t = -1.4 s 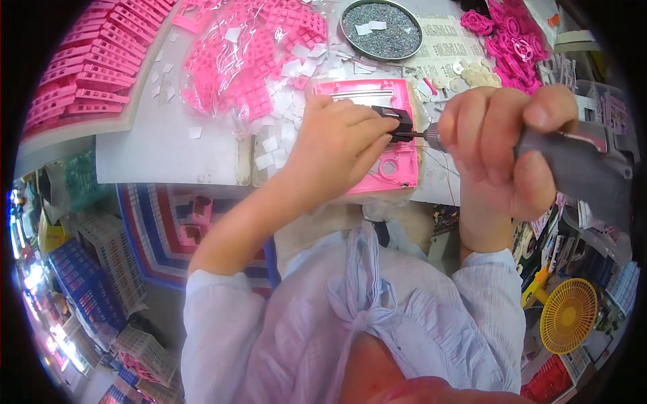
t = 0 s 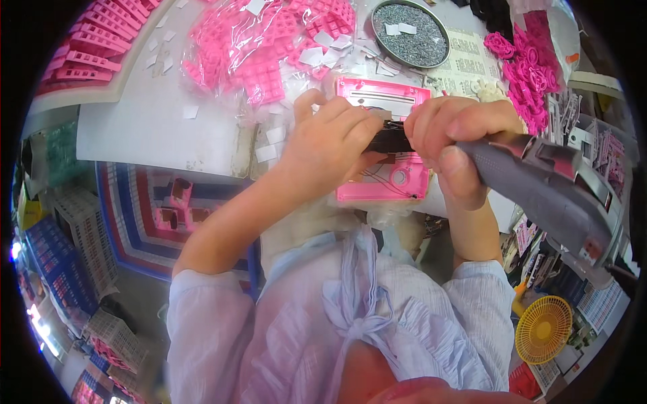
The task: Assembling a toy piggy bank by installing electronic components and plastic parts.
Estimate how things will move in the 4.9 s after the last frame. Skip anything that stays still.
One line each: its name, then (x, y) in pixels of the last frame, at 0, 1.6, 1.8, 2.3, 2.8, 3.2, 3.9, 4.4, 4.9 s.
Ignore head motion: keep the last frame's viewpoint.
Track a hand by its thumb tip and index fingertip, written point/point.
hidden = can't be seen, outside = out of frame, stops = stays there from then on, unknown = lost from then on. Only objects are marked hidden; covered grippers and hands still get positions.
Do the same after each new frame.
grey electric screwdriver: (526, 182) (573, 62) (573, 62) (559, 62) (573, 140) (566, 160) (517, 67) hidden hidden
pink panel with circuit board and wires: (382, 143) (382, 143) (382, 143) (382, 143) (382, 143) (382, 143) (382, 143) (236, 221) hidden
black plastic latch module: (388, 138) (386, 95) (386, 98) (413, 98) (413, 98) (413, 98) (409, 98) (222, 198) hidden
magenta rose-shaped knob: (498, 44) (498, 44) (498, 44) (498, 44) (498, 44) (498, 44) (493, 42) (490, 41) (405, 146)
left hand: (375, 158)/(384, 124) (370, 137)/(368, 95) (392, 54)/(382, 46) (395, 48)/(400, 46) (410, 118)/(409, 110) (403, 143)/(409, 135) (394, 109)/(395, 89) (217, 220)/(219, 178) (367, 193)/(382, 157)
right hand: (436, 155)/(455, 125) (405, 111)/(404, 88) (401, 108)/(399, 88) (576, 62)/outside (568, 140)/(561, 65) (532, 159)/(531, 88) (423, 52)/(432, 44) (492, 35)/(506, 44) (415, 134)/(413, 126)

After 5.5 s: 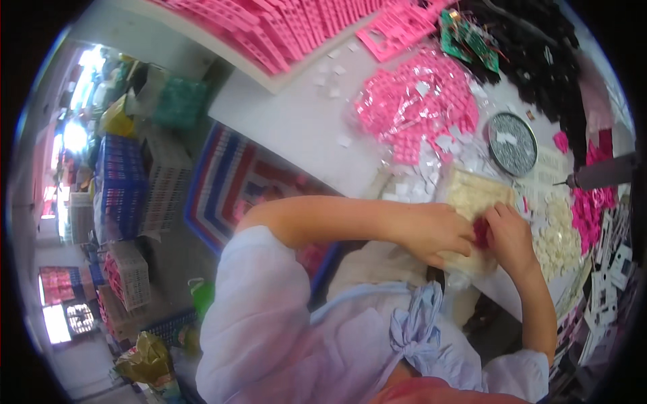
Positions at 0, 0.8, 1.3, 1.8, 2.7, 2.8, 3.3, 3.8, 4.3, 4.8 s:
pink panel with keypad holes: (390, 33) (408, 15) (500, 197) (465, 260) (498, 201) (491, 219) (494, 204) (479, 207) (478, 213) (472, 218)
Hello Kitty printed face card: hidden hidden hidden hidden (487, 216) (479, 221) (470, 194) (474, 214) (472, 222) (468, 226)
left hand: (440, 260)/(466, 244) (396, 23)/(381, 22) (473, 190)/(479, 179) (468, 250)/(496, 221) (476, 227)/(479, 204) (469, 223)/(473, 198) (469, 233)/(446, 137) (460, 230)/(450, 154) (458, 238)/(445, 163) (457, 235)/(456, 162)
right hand: (491, 229)/(489, 220) (523, 261)/(524, 255) (526, 244)/(534, 211) (545, 256)/(544, 240) (510, 278)/(521, 261) (518, 270)/(538, 238) (528, 225)/(516, 198) (496, 239)/(507, 203) (479, 249)/(510, 203) (481, 261)/(500, 203)

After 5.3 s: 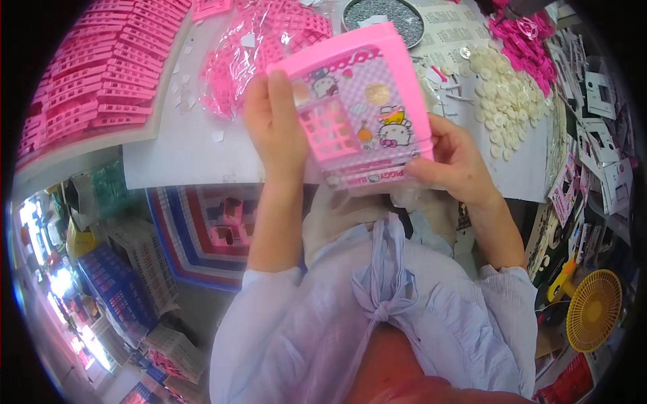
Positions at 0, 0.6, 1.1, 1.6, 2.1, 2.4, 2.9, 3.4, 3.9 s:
pink panel with keypad holes: (356, 101) (367, 52) (401, 139) (452, 62) (391, 120) (375, 122) (378, 127) (380, 121) (380, 121)
Hello Kitty printed face card: (354, 119) (365, 58) (405, 60) (442, 66) hidden hidden hidden hidden hidden
left hand: (274, 75)/(292, 82) (284, 55)/(309, 61) (354, 151)/(365, 132) (440, 80)/(433, 48) (363, 166)/(373, 150) (350, 175)/(355, 162) (365, 162)/(383, 144) (398, 150)/(401, 139) (400, 153)/(401, 163)
right hand: (409, 177)/(395, 116) (417, 118)/(401, 75) (430, 121)/(410, 90) (514, 59)/(460, 49) (436, 166)/(422, 136) (420, 170)/(403, 145) (453, 139)/(450, 119) (463, 107)/(460, 97) (416, 170)/(416, 156)

